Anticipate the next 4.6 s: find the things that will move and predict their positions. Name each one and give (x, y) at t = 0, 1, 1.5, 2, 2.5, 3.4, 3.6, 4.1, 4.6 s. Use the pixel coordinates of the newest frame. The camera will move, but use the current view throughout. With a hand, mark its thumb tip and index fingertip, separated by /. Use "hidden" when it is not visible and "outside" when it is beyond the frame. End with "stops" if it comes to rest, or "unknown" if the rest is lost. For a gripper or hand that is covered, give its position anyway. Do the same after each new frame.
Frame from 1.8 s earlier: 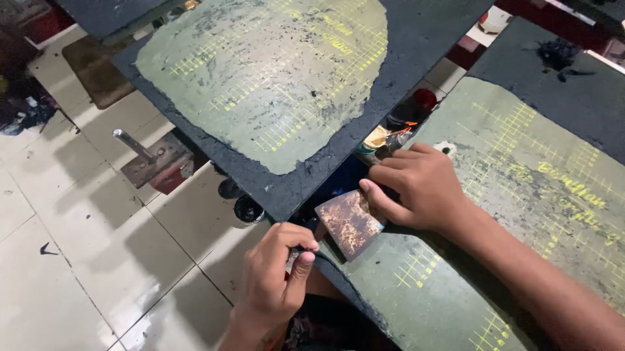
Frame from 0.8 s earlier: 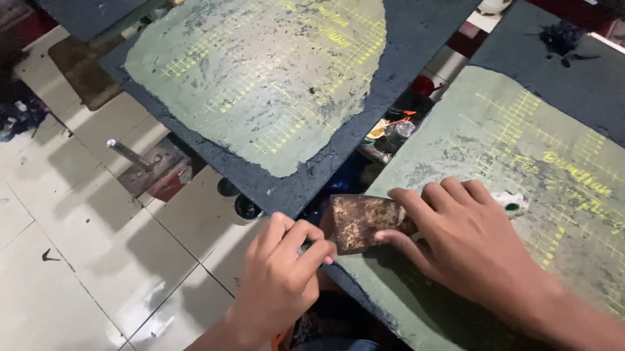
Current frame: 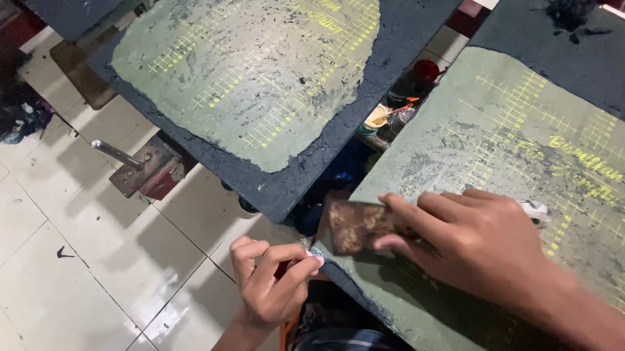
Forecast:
rusty scraper with a crusted white handle: (420, 222) (419, 233) (407, 230) (398, 199) (385, 187) (381, 199) (392, 197) (438, 213) (409, 223)
strip of dark dried glue residue: (316, 254) (317, 257) (313, 256) (313, 254) (313, 254) (317, 258) (317, 257) (327, 268) (321, 269)
left hand: (296, 255)/(318, 259) (311, 255)/(315, 265) (305, 256)/(316, 262) (308, 264)/(316, 263) (310, 261)/(315, 262) (315, 260)/(320, 261) (314, 258)/(317, 262) (321, 259)/(321, 237) (321, 253)/(294, 264)
right hand: (379, 248)/(388, 206) (380, 256)/(388, 215) (370, 251)/(374, 211) (359, 227)/(358, 189) (345, 220)/(357, 191) (346, 228)/(341, 187) (368, 212)/(357, 191) (394, 259)/(385, 204) (395, 214)/(427, 253)

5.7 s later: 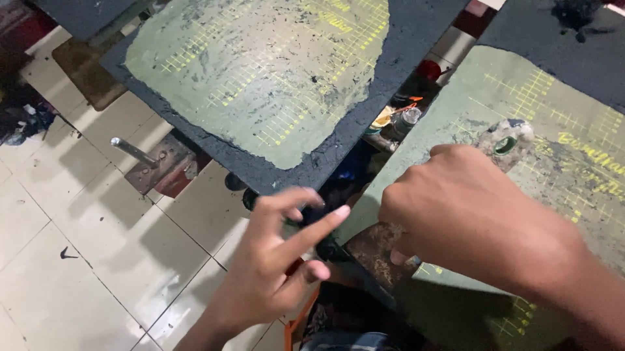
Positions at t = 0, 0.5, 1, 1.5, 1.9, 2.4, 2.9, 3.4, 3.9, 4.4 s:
rusty scraper with a crusted white handle: (430, 210) (430, 212) (428, 222) (439, 222) (446, 223) (456, 226) (447, 223) (445, 224) (457, 231) (458, 231)
strip of dark dried glue residue: (334, 252) (335, 255) (335, 260) (346, 262) (357, 260) (358, 268) (361, 264) (344, 271) (358, 328) (478, 198)
left hand: (328, 267)/(344, 211) (306, 243)/(323, 250) (292, 255)/(315, 252) (364, 294)/(337, 230) (361, 261)/(349, 259) (355, 254)/(348, 265) (374, 273)/(356, 267) (372, 265)/(363, 269) (349, 342)/(347, 324) (443, 219)/(452, 213)
right hand: (397, 259)/(434, 235) (400, 257)/(443, 243) (385, 245)/(414, 253) (403, 265)/(439, 239) (410, 254)/(453, 251) (433, 250)/(454, 245) (432, 234)/(456, 244) (428, 247)/(445, 239) (440, 252)/(432, 232) (435, 253)/(451, 245)

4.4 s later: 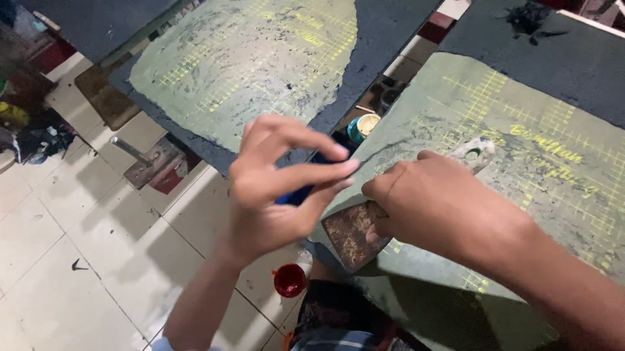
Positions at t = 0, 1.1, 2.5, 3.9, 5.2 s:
rusty scraper with a crusted white handle: (400, 205) (420, 195) (370, 174) (369, 163) (382, 164)
left hand: (355, 176)/(355, 166) (508, 28)/(501, 28) (425, 84)/(421, 114) (398, 60)/(414, 105) (418, 105)/(410, 144)
right hand: (381, 225)/(395, 217) (385, 216)/(383, 232) (349, 218)/(365, 207) (335, 239)/(369, 249) (334, 227)/(348, 249)

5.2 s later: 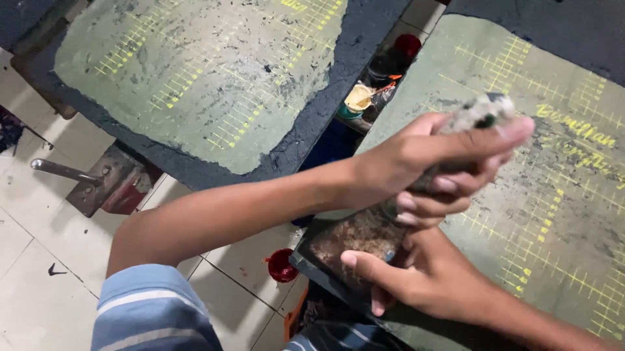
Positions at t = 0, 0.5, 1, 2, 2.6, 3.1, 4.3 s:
rusty scraper with a crusted white handle: (410, 195) (387, 195) (385, 204) (386, 204) (406, 201) (401, 207) outside
left hand: (501, 145)/(466, 187) (457, 163)/(392, 185) (437, 176)/(377, 196) (455, 179)/(390, 188) (482, 190)/(434, 193) (488, 201)/(417, 189) unknown
right hand: (344, 260)/(362, 285) (341, 272)/(338, 246) (341, 279)/(342, 250) (331, 269)/(323, 240) (336, 263)/(371, 292) (329, 265)/(340, 247) (515, 200)/(519, 198)

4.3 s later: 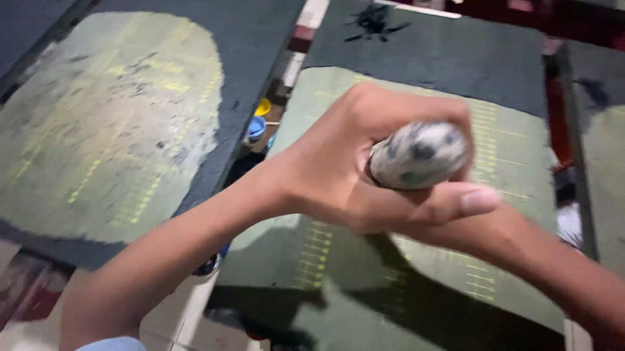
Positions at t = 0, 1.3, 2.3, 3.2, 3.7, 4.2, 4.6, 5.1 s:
rusty scraper with a crusted white handle: (410, 171) (465, 134) (553, 92) (571, 73) (514, 119) (536, 124) (539, 113) (516, 134)
left hand: (485, 201)/(449, 189) (456, 116)/(465, 109) (501, 92)/(511, 69) (503, 98)/(508, 91) (489, 119)/(491, 105) (500, 131)/(504, 117) (502, 127)/(508, 102) (499, 116)/(499, 111)
right hand: (367, 202)/(371, 199) (494, 130)/(487, 125) (542, 114)/(532, 113) (562, 95)/(553, 94) (521, 127)/(529, 118) (555, 144)/(556, 129) (552, 126)/(558, 118) (533, 127)/(527, 126)

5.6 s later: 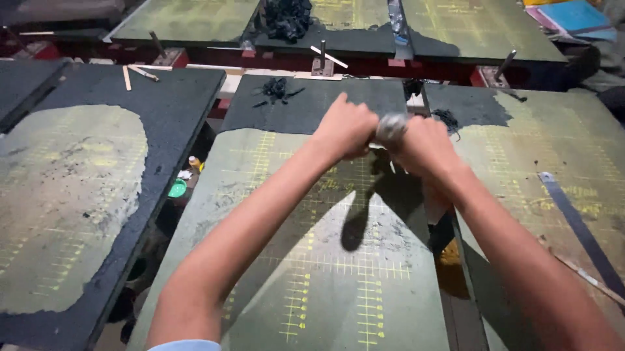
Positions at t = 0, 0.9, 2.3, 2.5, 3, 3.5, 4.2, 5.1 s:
rusty scraper with a crusted white handle: (387, 133) (349, 149) (323, 145) (319, 156) (318, 117) (300, 121) (282, 129) (270, 116)
left hand: (365, 151)/(367, 134) (338, 158)/(334, 139) (306, 142)/(306, 138) (307, 144)/(308, 143) (292, 129)/(294, 128) (288, 134)/(282, 123) (265, 130)/(269, 126) (269, 113)/(261, 112)
right hand: (389, 147)/(402, 146) (364, 152)/(361, 149) (340, 147)/(345, 146) (331, 149)/(325, 149) (327, 130)/(338, 135) (319, 134)/(321, 131) (307, 136)/(304, 133) (294, 127)/(293, 127)

